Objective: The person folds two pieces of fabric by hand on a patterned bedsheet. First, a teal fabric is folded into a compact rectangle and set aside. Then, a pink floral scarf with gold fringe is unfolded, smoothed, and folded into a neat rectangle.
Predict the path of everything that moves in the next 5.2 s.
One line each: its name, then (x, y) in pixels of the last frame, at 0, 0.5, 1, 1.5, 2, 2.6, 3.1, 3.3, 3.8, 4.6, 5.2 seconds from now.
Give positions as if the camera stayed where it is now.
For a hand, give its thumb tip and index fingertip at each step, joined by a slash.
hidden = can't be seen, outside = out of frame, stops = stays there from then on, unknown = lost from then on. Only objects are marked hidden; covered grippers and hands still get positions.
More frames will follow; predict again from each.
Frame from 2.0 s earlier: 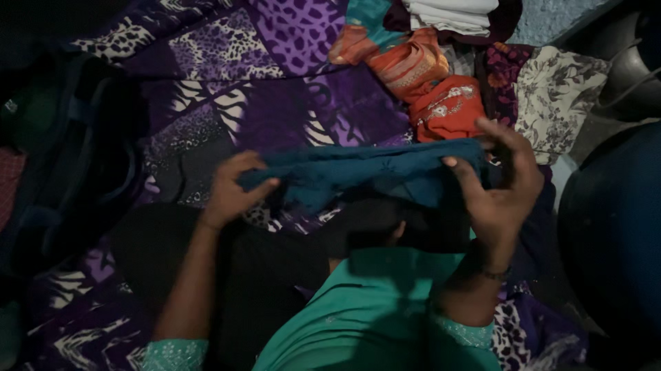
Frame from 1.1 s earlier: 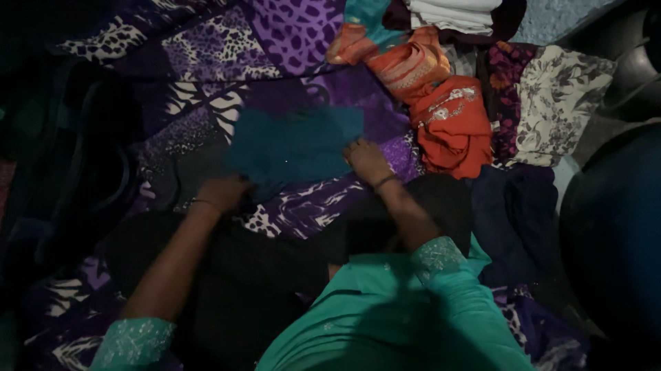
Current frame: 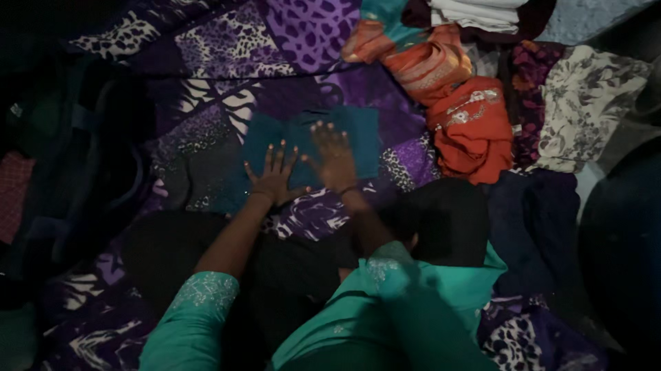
dark teal fabric: (308, 147) (310, 148) (312, 148) (311, 146) (308, 146) (310, 146) (311, 146) (310, 147) (312, 146) (313, 167) (354, 184)
left hand: (311, 192)/(295, 150) (313, 191)/(296, 149) (313, 193)/(296, 148) (311, 193)/(296, 148) (312, 193)/(297, 147) (312, 193)/(298, 147) (312, 194)/(298, 148) (313, 193)/(299, 148) (313, 194)/(298, 147) (305, 182)/(296, 114) (303, 196)/(298, 194)
right hand: (303, 157)/(314, 126) (383, 133)/(404, 109) (372, 132)/(389, 136) (356, 137)/(373, 134) (351, 138)/(368, 111) (346, 142)/(362, 122) (312, 170)/(309, 144) (333, 150)/(339, 126) (359, 137)/(387, 122) (318, 186)/(315, 170) (406, 166)/(402, 153)

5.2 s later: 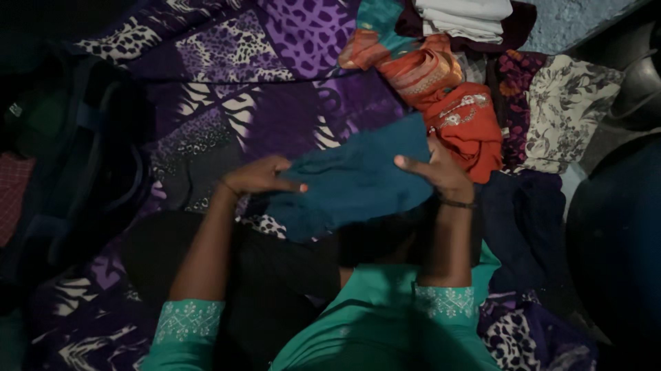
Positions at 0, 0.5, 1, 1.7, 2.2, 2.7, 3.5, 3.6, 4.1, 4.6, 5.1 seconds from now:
dark teal fabric: (351, 180) (329, 166) (317, 137) (314, 147) (313, 160) (312, 158) (316, 163) (316, 160) (306, 159) (304, 139) (299, 138)
left hand: (302, 192)/(296, 192) (291, 171)/(291, 148) (272, 151)/(283, 147) (278, 164)/(274, 155) (296, 200)/(300, 190) (300, 195)/(299, 192) (276, 143)/(254, 146) (272, 140)/(246, 141) (247, 131)/(250, 131) (280, 147)/(265, 115) (315, 188)/(312, 153)
right hand: (402, 162)/(398, 151) (384, 132)/(384, 123) (387, 142)/(380, 137) (394, 153)/(380, 137) (397, 150)/(388, 141) (409, 162)/(395, 160) (378, 160)/(396, 144) (380, 159)/(398, 143) (379, 151)/(380, 130) (341, 147)/(351, 123) (340, 151)/(349, 130)

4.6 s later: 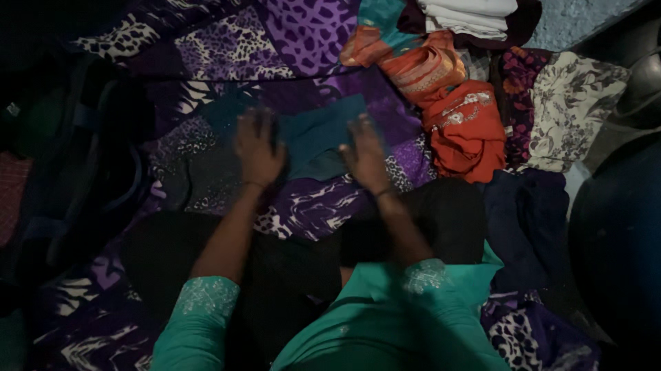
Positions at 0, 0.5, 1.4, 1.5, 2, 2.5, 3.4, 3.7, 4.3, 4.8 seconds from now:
dark teal fabric: (305, 139) (299, 138) (299, 137) (300, 136) (300, 136) (300, 138) (302, 142) (304, 144) (315, 143) (346, 140)
left hand: (281, 147)/(265, 114) (316, 188)/(313, 153) (326, 205)/(335, 170) (326, 206)/(337, 169) (326, 209)/(332, 171) (327, 210)/(334, 169) (242, 142)/(207, 145) (255, 140)/(236, 145) (267, 118)/(235, 108) (335, 187)/(343, 153)
right hand: (342, 147)/(353, 122) (341, 151)/(350, 130) (359, 139)/(371, 121) (365, 132)/(386, 118) (334, 148)/(331, 127) (356, 132)/(362, 113) (384, 142)/(400, 128) (383, 143)/(398, 129) (382, 143)/(397, 128) (385, 127)/(388, 127)

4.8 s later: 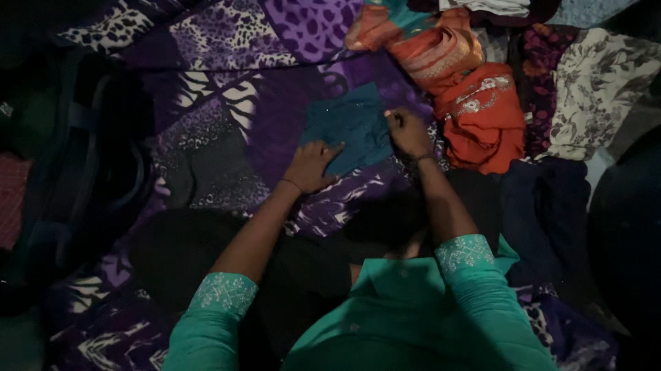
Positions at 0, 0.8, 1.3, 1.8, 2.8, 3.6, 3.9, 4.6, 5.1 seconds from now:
dark teal fabric: (346, 130) (349, 127) (346, 127) (350, 127) (342, 130) (333, 189) (345, 200) (220, 217) outside
left hand: (336, 180)/(343, 144) (337, 188)/(345, 147) (324, 177)/(342, 151) (344, 200)/(341, 164) (345, 202)/(346, 158) (282, 130)/(307, 122) (326, 199)/(333, 162) (193, 250)/(188, 219) outside
right hand: (387, 115)/(391, 113) (381, 134)/(385, 116) (384, 141)/(391, 118) (326, 159)/(319, 131) (361, 125)/(384, 105) (364, 164)/(347, 134) (368, 175)/(354, 144) (396, 125)/(390, 118) (370, 136)/(363, 136)

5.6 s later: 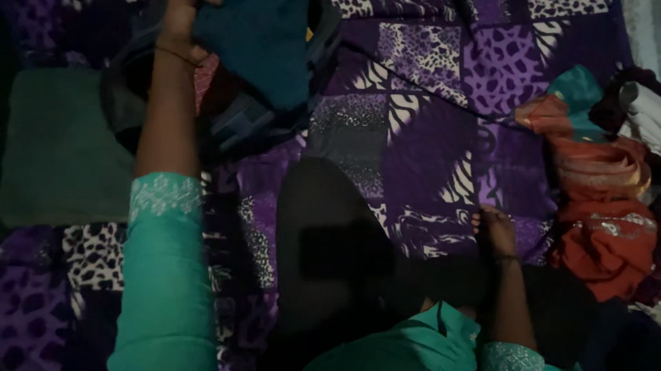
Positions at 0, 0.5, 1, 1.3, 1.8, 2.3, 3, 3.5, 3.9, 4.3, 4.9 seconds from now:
dark teal fabric: (258, 46) (266, 50) (270, 34) (265, 37) (258, 42) (243, 45) stops
orange and turquoise floral scarf: (584, 142) (584, 142) (584, 142) (584, 142) (584, 142) (584, 142) (584, 142) (584, 142) (584, 142) (575, 138) (570, 145)
left hand: (233, 29)/outside (266, 47)/(252, 32) outside (253, 0)/outside (272, 34)/outside (302, 50)/(293, 25) (408, 152)/(405, 134) (409, 155)/(407, 139) (410, 162)/(409, 146) (415, 165)/(414, 148) (426, 166)/(424, 172)
right hand: (485, 207)/(479, 205) (476, 213)/(471, 210) (475, 210)/(470, 211) (475, 209)/(471, 210) (468, 207)/(465, 209) (461, 209)/(461, 207) (612, 249)/(638, 246) (558, 210)/(577, 212) (574, 187)/(635, 188) (556, 191)/(589, 181) (553, 195)/(569, 193)

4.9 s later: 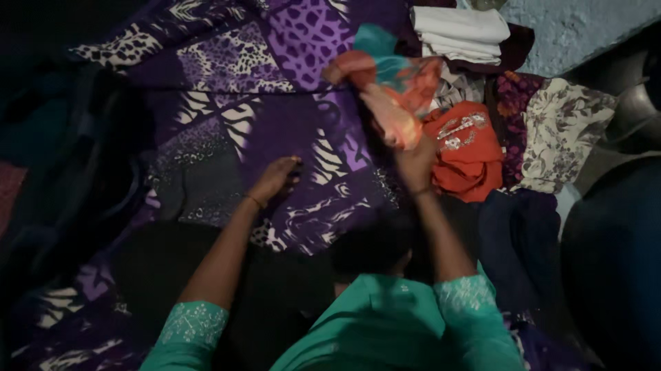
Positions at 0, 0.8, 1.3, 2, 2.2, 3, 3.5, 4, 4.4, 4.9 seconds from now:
orange and turquoise floral scarf: (388, 88) (318, 161) (296, 149) (296, 149) (309, 144) (339, 175) (337, 166) stops
left hand: (294, 157)/(300, 162) (292, 181)/(281, 158) (233, 143)/(218, 133) (307, 193)/(313, 167) (290, 180)/(294, 160) (263, 196)/(266, 190) (270, 147)/(256, 131) (268, 148)/(258, 131) (335, 190)/(334, 161) (317, 180)/(310, 150)
right hand: (393, 138)/(407, 129) (370, 173)/(374, 164) (367, 178)/(368, 160) (388, 165)/(388, 157) (407, 156)/(411, 150) (427, 147)/(428, 143) (412, 135)/(419, 135) (316, 186)/(318, 156) (326, 190)/(329, 161) (329, 176)/(335, 148)

